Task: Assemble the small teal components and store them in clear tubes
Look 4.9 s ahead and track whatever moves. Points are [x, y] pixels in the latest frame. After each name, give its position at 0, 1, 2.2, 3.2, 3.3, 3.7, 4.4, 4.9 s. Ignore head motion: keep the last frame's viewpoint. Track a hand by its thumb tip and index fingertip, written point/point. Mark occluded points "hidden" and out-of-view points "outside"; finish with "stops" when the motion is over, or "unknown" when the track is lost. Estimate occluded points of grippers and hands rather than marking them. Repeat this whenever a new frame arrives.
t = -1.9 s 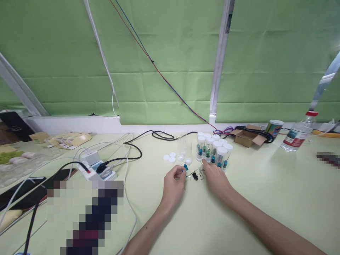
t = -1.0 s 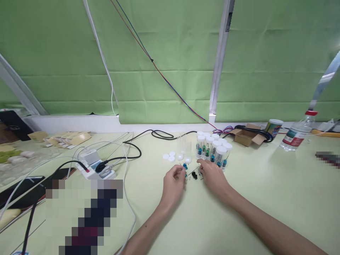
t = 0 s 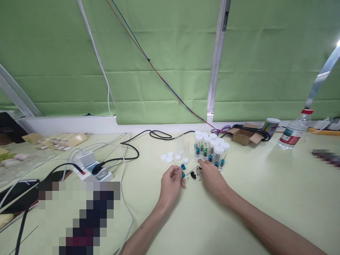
black thumb screw: [200, 168] [181, 179] [184, 176] [186, 171] stops
right hand: [203, 170]/[198, 165] [184, 182]/[178, 180] [187, 178]/[183, 175] [189, 171]/[188, 170] [188, 171]/[188, 171] [189, 170]/[186, 173] [187, 172]/[186, 170] [189, 169]/[188, 174]

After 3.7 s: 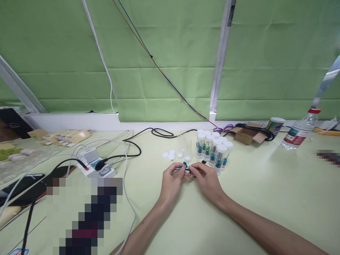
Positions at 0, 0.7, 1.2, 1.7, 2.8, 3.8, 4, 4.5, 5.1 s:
right hand: [191, 168]/[188, 171] [189, 170]/[188, 168] [191, 167]/[190, 172] [188, 171]/[187, 168] [192, 164]/[193, 181] [189, 169]/[191, 177] [189, 167]/[193, 181] [189, 167]/[190, 174] [188, 170]/[188, 176]

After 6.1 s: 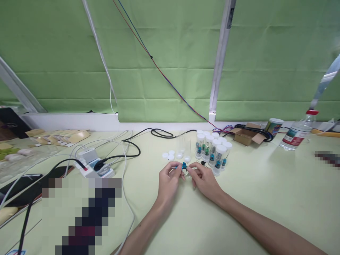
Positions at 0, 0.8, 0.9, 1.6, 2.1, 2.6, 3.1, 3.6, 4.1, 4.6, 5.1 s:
right hand: [188, 169]/[188, 173] [187, 172]/[187, 175] [187, 171]/[188, 177] [188, 169]/[188, 175] [187, 172]/[187, 174] [189, 169]/[194, 185] [188, 170]/[187, 172] [187, 171]/[188, 177] [190, 166]/[195, 183] [188, 170]/[188, 172] [187, 172]/[188, 177]

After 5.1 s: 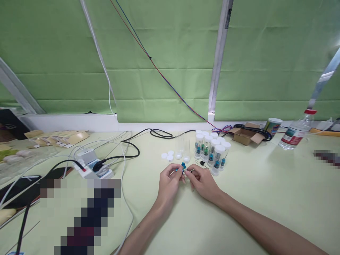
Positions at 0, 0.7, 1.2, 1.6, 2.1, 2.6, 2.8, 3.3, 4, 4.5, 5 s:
small teal component: [183, 169] [186, 173] [177, 172] [171, 170] [173, 171] [175, 171] [175, 171] [174, 170] [174, 169] [177, 170] [178, 169]
black thumb screw: [186, 169] [189, 174] [181, 172] [174, 171] [177, 171] [178, 172] [179, 173] [178, 171] [177, 169] [179, 170] [180, 170]
left hand: [184, 166]/[184, 169] [186, 168]/[186, 171] [169, 170]/[172, 173] [170, 165]/[171, 168] [172, 165]/[173, 168] [176, 165]/[175, 169] [175, 165]/[175, 168] [173, 164]/[173, 167] [173, 163]/[172, 166] [176, 163]/[175, 165] [178, 165]/[176, 167]
right hand: [186, 172]/[187, 177] [190, 166]/[195, 181] [150, 190]/[148, 189] [107, 225]/[96, 212] [99, 227]/[96, 195] [169, 166]/[162, 163] [187, 164]/[184, 162] [189, 170]/[185, 169] [187, 171]/[184, 166] [181, 174]/[179, 168] [182, 169]/[181, 169]

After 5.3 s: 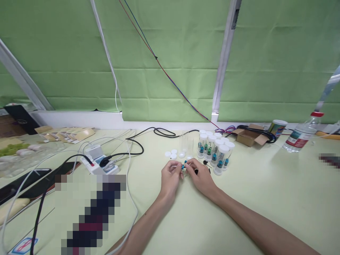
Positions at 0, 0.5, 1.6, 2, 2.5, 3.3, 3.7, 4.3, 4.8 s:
right hand: [186, 165]/[185, 167] [185, 169]/[184, 164] [186, 168]/[184, 163] [187, 166]/[185, 165] [185, 168]/[184, 164] [187, 163]/[189, 176] [185, 169]/[184, 167] [186, 165]/[186, 173] [186, 168]/[184, 167]

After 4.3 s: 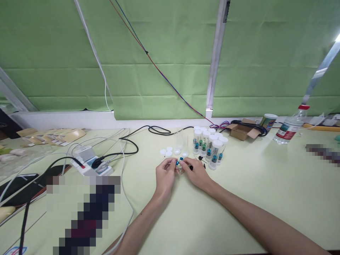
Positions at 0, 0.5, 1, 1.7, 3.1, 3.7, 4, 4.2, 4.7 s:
right hand: [180, 162]/[181, 170] [180, 165]/[179, 164] [181, 161]/[184, 173] [180, 165]/[180, 168] [181, 161]/[185, 173] [180, 166]/[179, 165] [180, 164]/[182, 172] [182, 160]/[184, 174] [180, 166]/[179, 163]

